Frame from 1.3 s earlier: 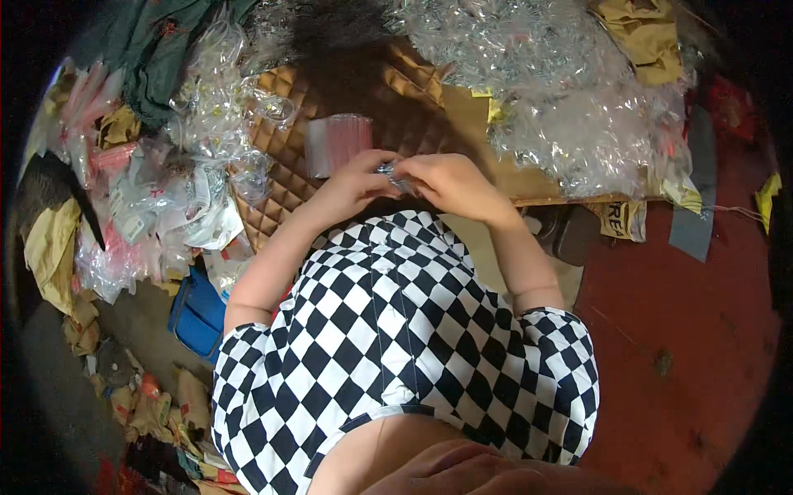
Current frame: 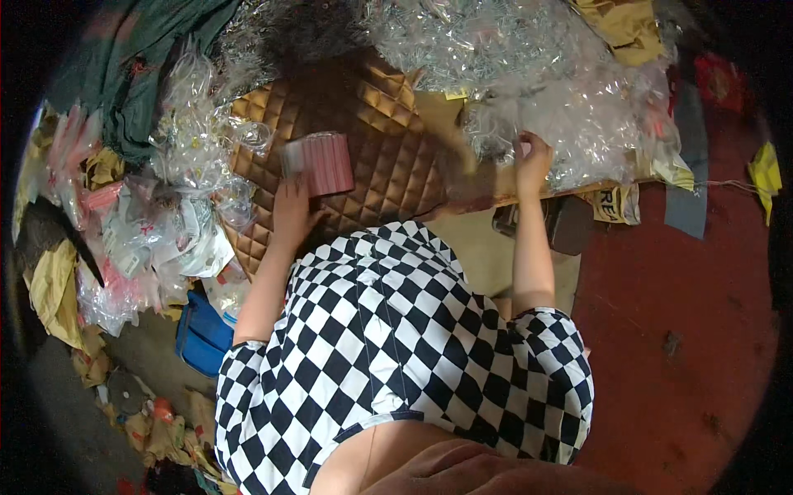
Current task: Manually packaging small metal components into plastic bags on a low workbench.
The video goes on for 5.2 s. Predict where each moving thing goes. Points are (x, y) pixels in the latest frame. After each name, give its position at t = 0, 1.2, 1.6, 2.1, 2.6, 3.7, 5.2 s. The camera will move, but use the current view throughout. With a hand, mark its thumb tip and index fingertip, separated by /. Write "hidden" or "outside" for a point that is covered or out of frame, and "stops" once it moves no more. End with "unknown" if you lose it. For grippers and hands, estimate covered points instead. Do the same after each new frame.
small clear zip bag: (294, 158) (279, 177) (317, 206) (245, 178) (270, 199) (344, 174) (492, 156)
small packets of metal components: hidden (454, 94) (407, 16) (368, 66) (319, 113) (357, 165) hidden
left hand: (317, 201)/(309, 170) (300, 187)/(298, 185) (327, 194)/(319, 191) (282, 206)/(270, 185) (294, 201)/(289, 191) (352, 199)/(365, 189) (328, 205)/(334, 190)
right hand: (511, 141)/(516, 132) (450, 81)/(443, 76) (391, 15)/outside (354, 65)/(351, 53) (327, 122)/(318, 99) (366, 169)/(358, 158) (406, 59)/(405, 36)

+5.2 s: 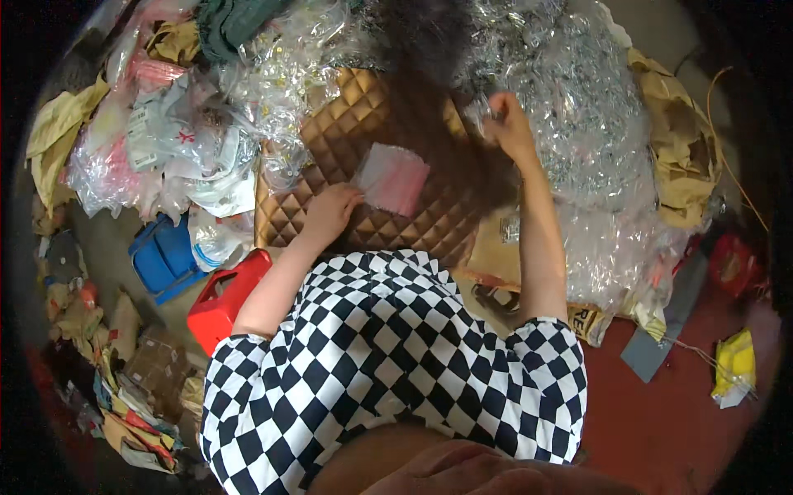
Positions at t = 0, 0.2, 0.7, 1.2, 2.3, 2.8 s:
small clear zip bag: (368, 179) (362, 170) (365, 225) (289, 207) (414, 218) (441, 229)
small packets of metal components: (483, 115) (495, 52) (528, 78) (318, 157) (413, 218) hidden
left hand: (347, 205)/(360, 195) (359, 203)/(364, 197) (360, 212)/(354, 205) (281, 219)/(274, 208) (395, 233)/(415, 231) (420, 242)/(445, 241)
right hand: (483, 118)/(494, 99) (488, 38)/(495, 10) (521, 52)/(528, 39) (325, 171)/(319, 140) (430, 225)/(426, 206) (444, 243)/(441, 241)

